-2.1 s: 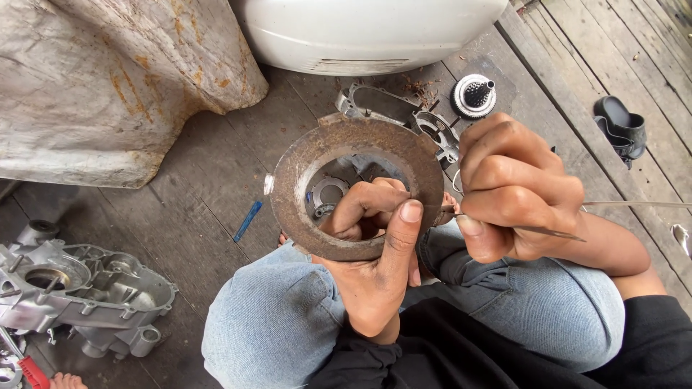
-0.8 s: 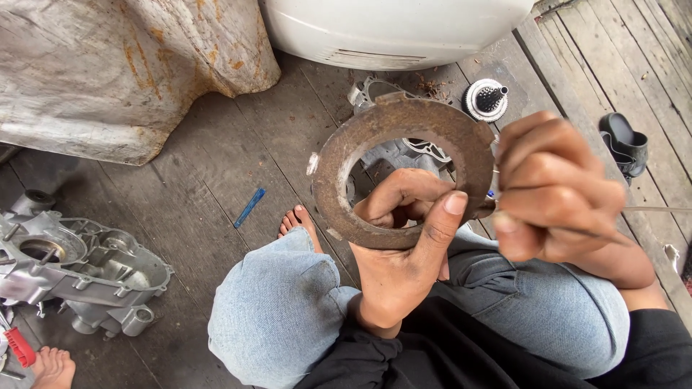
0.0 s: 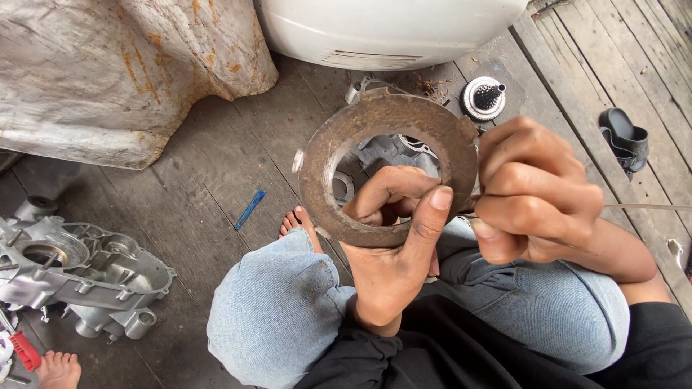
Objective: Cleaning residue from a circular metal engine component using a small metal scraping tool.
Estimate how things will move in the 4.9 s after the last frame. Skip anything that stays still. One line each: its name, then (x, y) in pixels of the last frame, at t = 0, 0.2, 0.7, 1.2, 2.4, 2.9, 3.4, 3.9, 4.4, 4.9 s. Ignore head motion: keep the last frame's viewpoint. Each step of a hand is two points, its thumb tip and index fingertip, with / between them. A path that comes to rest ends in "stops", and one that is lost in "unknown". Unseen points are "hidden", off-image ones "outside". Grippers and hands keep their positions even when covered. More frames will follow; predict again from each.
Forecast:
rusty metal clutch plate ring: (389, 170) (395, 173) (395, 173) (397, 171) (398, 176) (397, 178) (401, 173) (411, 168) (414, 173) (417, 176)
thin metal scraper blade: (524, 230) (550, 230) (535, 229) (534, 230) (528, 233) (544, 227) (546, 200) (561, 199) (560, 196) (558, 190)
left hand: (444, 198)/(436, 198) (450, 203)/(442, 200) (449, 203)/(441, 200) (455, 200)/(445, 200) (455, 205)/(448, 204) (457, 208)/(448, 204) (463, 207)/(447, 206) (481, 220)/(462, 197) (478, 227)/(460, 199) (479, 229)/(464, 207)
right hand: (473, 213)/(485, 216) (482, 208)/(496, 211) (478, 213)/(491, 216) (477, 207)/(490, 213) (479, 223)/(488, 222) (480, 223)/(500, 209) (485, 215)/(510, 204) (499, 207)/(532, 184) (502, 209)/(526, 180) (505, 210)/(528, 173)

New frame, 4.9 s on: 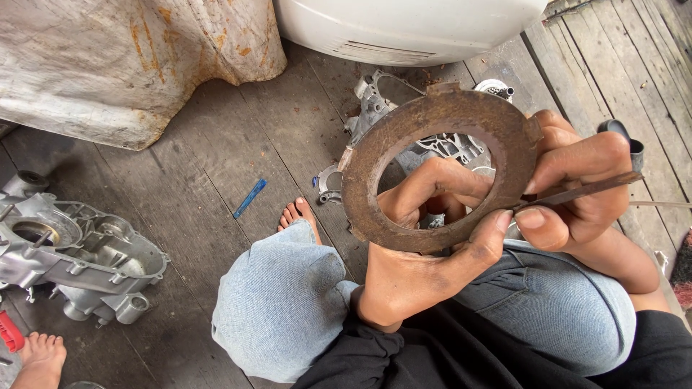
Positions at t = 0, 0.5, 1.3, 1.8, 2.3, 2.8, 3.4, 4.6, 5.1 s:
rusty metal clutch plate ring: (439, 171) (440, 173) (438, 175) (438, 173) (443, 174) (453, 168) (413, 123) (295, 113) (300, 114)
thin metal scraper blade: (575, 192) (574, 192) (571, 192) (571, 191) (574, 193) (583, 193) (552, 149) (411, 91) (410, 86)
left hand: (500, 227)/(487, 204) (499, 228)/(487, 205) (498, 231)/(485, 205) (498, 230)/(485, 207) (501, 232)/(488, 208) (508, 227)/(496, 206) (469, 175)/(456, 148) (354, 129)/(337, 124) (355, 132)/(340, 124)
right hand: (521, 210)/(545, 174) (523, 211)/(540, 177) (519, 214)/(535, 182) (517, 213)/(532, 183) (519, 217)/(534, 184) (529, 212)/(550, 187) (504, 161)/(517, 141) (376, 125)/(380, 107) (380, 120)/(388, 107)

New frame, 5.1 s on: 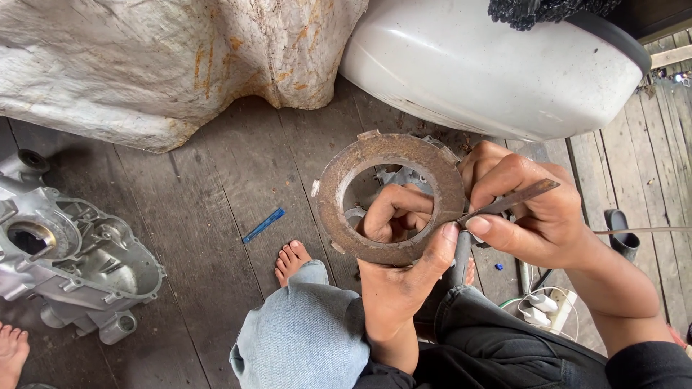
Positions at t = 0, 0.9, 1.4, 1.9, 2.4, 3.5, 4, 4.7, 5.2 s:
rusty metal clutch plate ring: (391, 199) (388, 212) (389, 214) (377, 214) (387, 208) (382, 214) stops
thin metal scraper blade: (508, 201) (511, 213) (518, 220) (512, 221) (528, 216) (529, 220) (526, 229) (520, 238) (526, 238)
left hand: (449, 233)/(433, 221) (451, 245)/(435, 235) (451, 252)/(437, 237) (443, 246)/(427, 235) (439, 236)/(437, 230) (432, 245)/(430, 237) (431, 238)/(426, 236) stops
right hand: (469, 221)/(479, 211) (467, 231)/(475, 220) (465, 237)/(479, 227) (459, 238)/(473, 226) (486, 231)/(492, 224) (476, 237)/(493, 233) (470, 237)/(482, 232) stops

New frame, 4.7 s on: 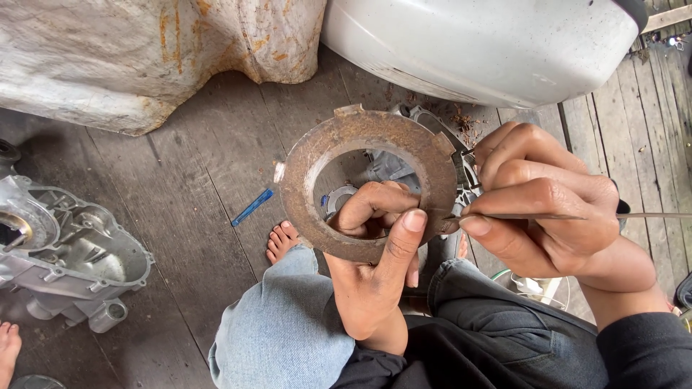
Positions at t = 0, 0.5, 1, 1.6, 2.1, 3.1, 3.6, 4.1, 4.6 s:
rusty metal clutch plate ring: (368, 186) (367, 191) (366, 198) (376, 199) (399, 222) (390, 219) (408, 216) (459, 228) (494, 247)
thin metal scraper blade: (519, 216) (526, 215) (536, 230) (558, 236) (589, 255) (585, 261) (612, 269) (664, 307) (677, 331)
left hand: (419, 218)/(415, 217) (420, 222)/(413, 220) (419, 234)/(416, 223) (357, 275)/(441, 218) (493, 301)/(454, 245) (472, 281)/(444, 247) (493, 294)/(463, 252) (543, 312)/(511, 263) (583, 329)/(556, 288)
right hand: (460, 220)/(476, 215) (463, 218)/(480, 213) (469, 225)/(489, 224) (486, 226)/(505, 228) (525, 253)/(522, 248) (512, 263)/(514, 250) (529, 267)/(530, 262) (585, 299)/(585, 283) (599, 309)/(621, 307)

